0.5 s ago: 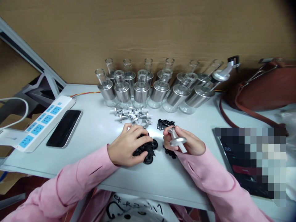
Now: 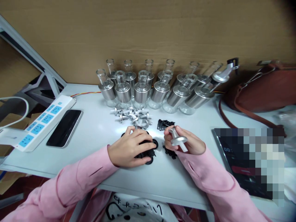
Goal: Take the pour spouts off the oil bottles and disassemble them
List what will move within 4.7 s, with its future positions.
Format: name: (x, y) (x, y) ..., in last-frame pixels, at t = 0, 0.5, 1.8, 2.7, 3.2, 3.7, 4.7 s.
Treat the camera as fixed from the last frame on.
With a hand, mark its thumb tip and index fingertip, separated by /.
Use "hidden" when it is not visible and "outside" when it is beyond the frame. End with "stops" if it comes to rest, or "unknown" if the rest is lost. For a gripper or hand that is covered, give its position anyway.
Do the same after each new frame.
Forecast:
silver pour spout: (179, 140) (176, 142) (172, 142) (161, 137) (161, 139) (158, 142) (152, 139)
black ribbed rubber stopper: (154, 145) (155, 152) (153, 143) (153, 142) (154, 143) (153, 145) (151, 146)
left hand: (151, 157)/(155, 148) (152, 157)/(157, 152) (146, 143)/(146, 146) (146, 143)/(145, 145) (148, 145)/(147, 145) (149, 148)/(147, 148) (153, 154)/(152, 135)
right hand: (173, 126)/(166, 134) (171, 129)/(163, 137) (170, 130)/(163, 136) (169, 131)/(164, 132) (169, 132)/(164, 132) (166, 135)/(161, 136) (153, 152)/(154, 138)

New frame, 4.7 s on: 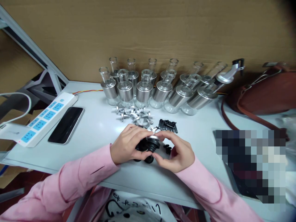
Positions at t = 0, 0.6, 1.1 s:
right hand: (154, 151)/(156, 137) (157, 154)/(156, 143) (155, 153)/(157, 142)

